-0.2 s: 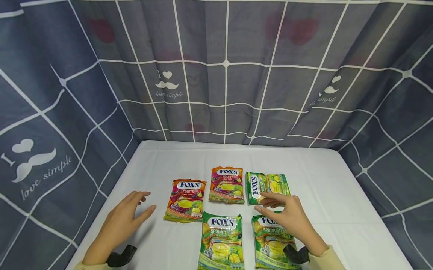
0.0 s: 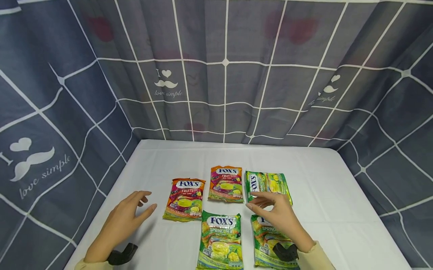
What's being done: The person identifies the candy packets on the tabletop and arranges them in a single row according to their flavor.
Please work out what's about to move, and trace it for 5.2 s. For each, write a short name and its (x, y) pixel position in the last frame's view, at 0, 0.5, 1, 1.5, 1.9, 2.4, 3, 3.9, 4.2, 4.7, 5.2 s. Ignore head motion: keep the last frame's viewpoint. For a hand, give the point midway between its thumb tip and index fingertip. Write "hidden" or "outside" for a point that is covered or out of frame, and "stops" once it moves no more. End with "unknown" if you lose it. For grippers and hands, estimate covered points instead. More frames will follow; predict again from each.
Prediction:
red Fox's Fruits candy packet: (185, 200) (185, 200) (185, 200) (185, 200) (185, 200) (185, 200) (185, 200) (183, 199) (180, 196) (175, 189) (169, 183)
left hand: (151, 202) (154, 202) (159, 202) (161, 199) (163, 198) (167, 200) (169, 200) (167, 197) (164, 195) (159, 188) (153, 182)
right hand: (248, 202) (230, 202) (217, 199) (207, 197) (202, 198) (197, 201) (196, 202) (195, 201) (192, 197) (186, 189) (180, 182)

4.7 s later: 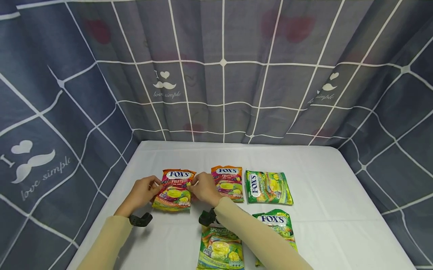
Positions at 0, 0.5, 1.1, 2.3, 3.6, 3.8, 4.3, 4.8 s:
red Fox's Fruits candy packet: (175, 190) (169, 184) (164, 178) (152, 172) stops
left hand: (159, 189) (153, 183) (147, 177) (137, 170) (135, 172) (135, 172) (135, 171) (143, 164)
right hand: (186, 189) (180, 183) (174, 176) (162, 173) (163, 175) (162, 175) (165, 172) (169, 171)

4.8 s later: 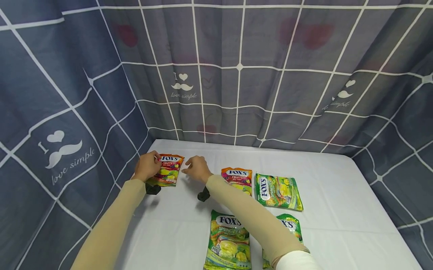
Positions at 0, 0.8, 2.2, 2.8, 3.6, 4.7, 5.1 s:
red Fox's Fruits candy packet: (237, 181) (237, 181) (237, 181) (238, 185) (237, 185) (232, 181) (226, 178)
left hand: (157, 161) (181, 161) (213, 182) (219, 188) (222, 188) (217, 185) (211, 181)
right hand: (181, 169) (193, 172) (245, 179) (246, 188) (245, 189) (240, 187) (233, 182)

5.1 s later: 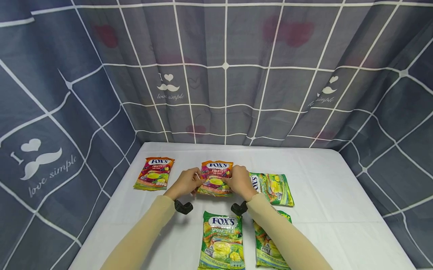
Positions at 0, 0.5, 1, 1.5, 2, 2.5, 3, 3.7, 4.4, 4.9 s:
red Fox's Fruits candy packet: (216, 178) (205, 174) (198, 173) (193, 174) (190, 174) stops
left hand: (201, 182) (191, 179) (183, 177) (178, 178) (176, 178) (176, 179) (176, 179) (178, 173) (199, 173) (215, 175)
right hand: (224, 182) (213, 177) (205, 175) (199, 175) (197, 176) (197, 176) (198, 177) (202, 177) (217, 176) (242, 170)

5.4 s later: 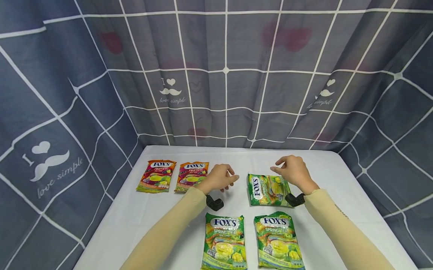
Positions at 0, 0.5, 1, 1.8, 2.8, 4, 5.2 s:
green Fox's Spring Tea candy packet: (270, 190) (270, 190) (271, 190) (271, 190) (258, 183) (234, 173) (228, 174)
left hand: (235, 179) (244, 185) (252, 196) (253, 195) (240, 182) (223, 160) (223, 160)
right hand: (274, 169) (294, 180) (289, 193) (285, 194) (273, 190) (236, 187) (224, 188)

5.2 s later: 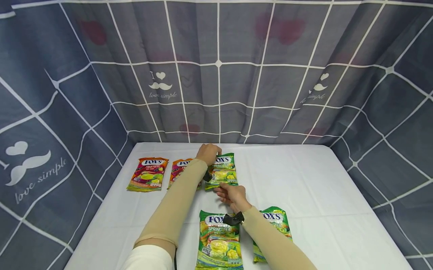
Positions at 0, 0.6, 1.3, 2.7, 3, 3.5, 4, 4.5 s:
left hand: (217, 157) (218, 157) (216, 154) (206, 193) (196, 212) (198, 234) (201, 235) (201, 235)
right hand: (219, 186) (220, 188) (219, 192) (235, 214) (236, 222) (234, 233) (234, 238) (234, 242)

